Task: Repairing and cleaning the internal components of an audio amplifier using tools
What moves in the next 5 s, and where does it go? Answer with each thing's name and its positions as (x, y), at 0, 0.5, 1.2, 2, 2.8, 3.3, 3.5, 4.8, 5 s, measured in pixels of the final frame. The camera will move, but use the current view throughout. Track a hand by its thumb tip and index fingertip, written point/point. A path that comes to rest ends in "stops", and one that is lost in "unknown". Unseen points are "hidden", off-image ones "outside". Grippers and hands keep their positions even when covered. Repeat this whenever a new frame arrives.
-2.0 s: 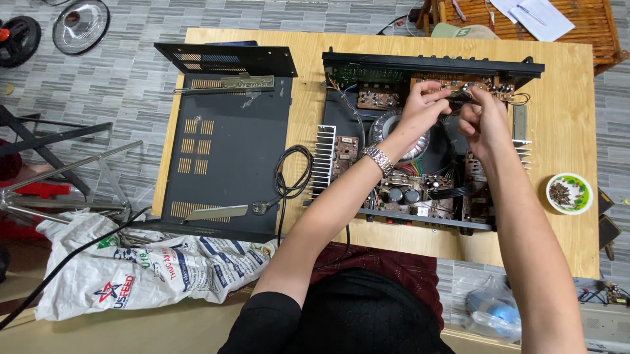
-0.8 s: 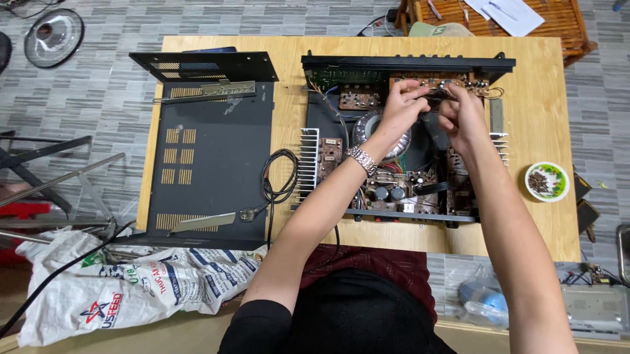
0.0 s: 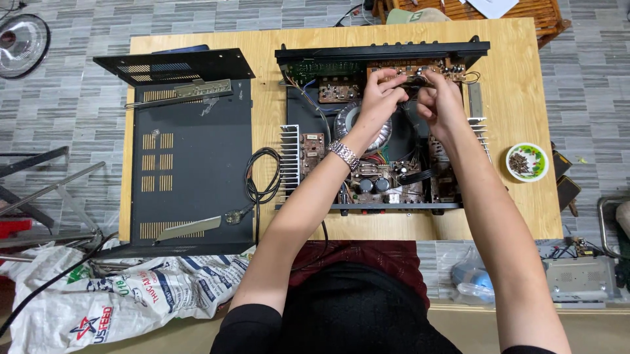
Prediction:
left hand: (402, 96)/(395, 73) (395, 87)/(388, 70) (401, 93)/(398, 78) (408, 92)/(408, 79) (403, 90)/(406, 74) (402, 86)/(409, 75) (403, 88)/(412, 76) (406, 88)/(412, 85) (407, 91)/(410, 83)
right hand: (428, 67)/(428, 75) (428, 71)/(422, 75) (418, 77)/(416, 79) (414, 84)/(418, 85) (408, 84)/(405, 83) (415, 82)/(408, 82) (411, 83)/(408, 81) (520, 202)/(529, 204) (490, 199)/(510, 194)

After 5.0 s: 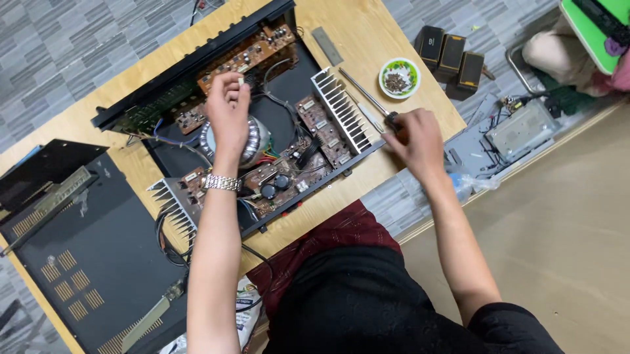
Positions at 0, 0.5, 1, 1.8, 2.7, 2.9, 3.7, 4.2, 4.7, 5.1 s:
white-handled brush with yellow bristles: (368, 117) (368, 117) hidden hidden (242, 27) (245, 40) (257, 41) (246, 62) stops
left hand: (243, 86)/(240, 76) (244, 86)/(244, 77) (238, 87)/(239, 81) (236, 87)/(236, 73) (240, 85)/(237, 72) (238, 84)/(235, 72) (238, 84)/(234, 74) stops
right hand: (384, 134)/(396, 121) (379, 136)/(388, 131) (379, 141)/(383, 127) (382, 138)/(385, 131) outside/(268, 1) (254, 0)/(260, 13) (237, 42)/(242, 51) (229, 65)/(237, 69) stops

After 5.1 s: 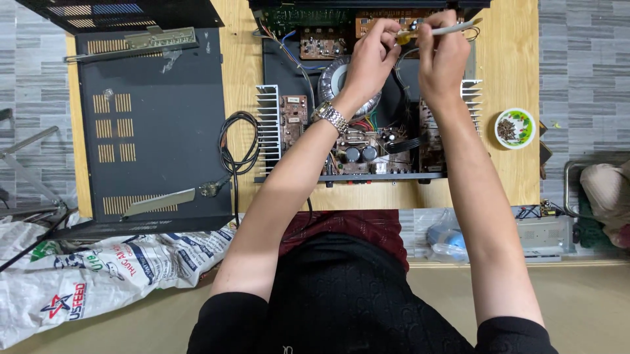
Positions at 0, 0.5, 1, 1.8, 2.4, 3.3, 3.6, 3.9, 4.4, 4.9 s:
right hand: (425, 23)/(425, 31) (413, 25)/(413, 36) (421, 22)/(419, 30) (422, 27)/(420, 33) (430, 23)/(425, 29) (433, 22)/(428, 27) (430, 20)/(428, 29) (419, 24)/(417, 28) (425, 16)/(424, 25) (427, 20)/(424, 25)

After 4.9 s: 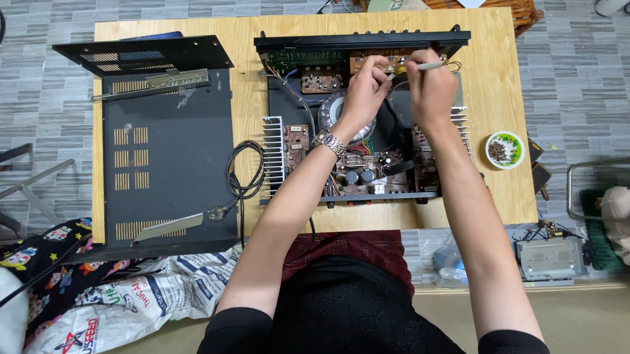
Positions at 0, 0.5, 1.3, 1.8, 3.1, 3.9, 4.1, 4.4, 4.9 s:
white-handled brush with yellow bristles: (422, 67) (410, 69) (405, 72) (409, 70) (417, 67) (407, 72) (416, 70) (411, 69) (422, 64)
right hand: (411, 59)/(409, 63) (401, 62)/(402, 66) (395, 65)/(396, 65) (399, 66)/(399, 65) (406, 62)/(405, 65) (396, 66)/(395, 65) (406, 64)/(405, 68) (402, 64)/(399, 65) (413, 56)/(412, 63)

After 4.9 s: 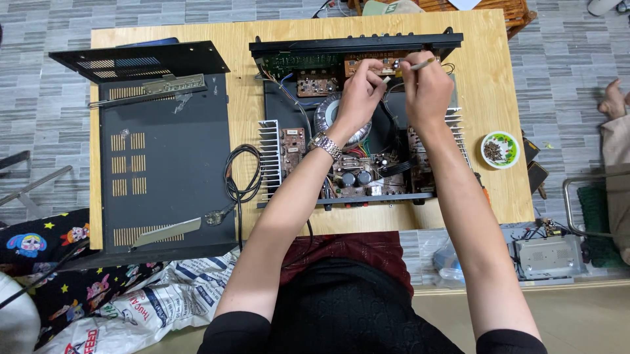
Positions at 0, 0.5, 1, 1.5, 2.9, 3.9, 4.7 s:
white-handled brush with yellow bristles: (414, 67) (418, 33) (431, 39) (447, 36) (429, 41) (417, 46) (415, 44)
left hand: (384, 84)/(384, 68) (384, 84)/(385, 69) (382, 80)/(386, 72) (381, 79)/(380, 80) stops
right hand: (405, 59)/(404, 66) (409, 30)/(404, 50) (423, 30)/(410, 52) (451, 24)/(431, 39) (420, 36)/(414, 46) (407, 43)/(403, 52) (406, 41)/(404, 48)

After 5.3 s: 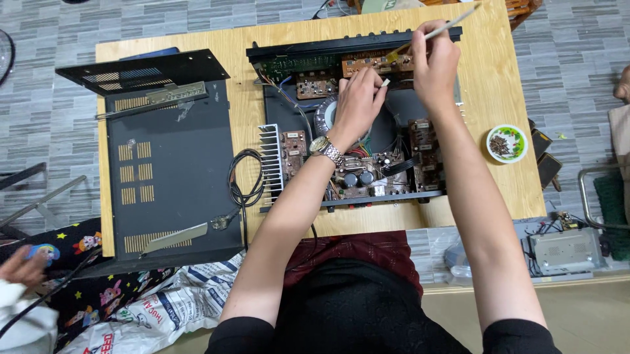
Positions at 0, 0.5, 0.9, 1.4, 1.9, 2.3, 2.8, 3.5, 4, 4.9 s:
white-handled brush with yellow bristles: (430, 34) (435, 46) (432, 45) (434, 43) (435, 44) (438, 44) (432, 45) (396, 63) (398, 69) (385, 73)
left hand: (384, 87)/(380, 88) (384, 87)/(377, 90) (384, 86)/(377, 90) (383, 85)/(377, 89) (383, 85)/(377, 89) (383, 84)/(377, 89) (383, 86)/(378, 87) (383, 83)/(381, 83) (382, 85)/(381, 74) (347, 80)/(347, 79)
right hand: (418, 30)/(418, 37) (424, 41)/(423, 47) (421, 40)/(420, 47) (425, 37)/(424, 47) (423, 38)/(423, 45) (426, 38)/(423, 45) (422, 40)/(420, 47) (401, 66)/(394, 62) (404, 72)/(394, 63) (391, 68)/(397, 68)

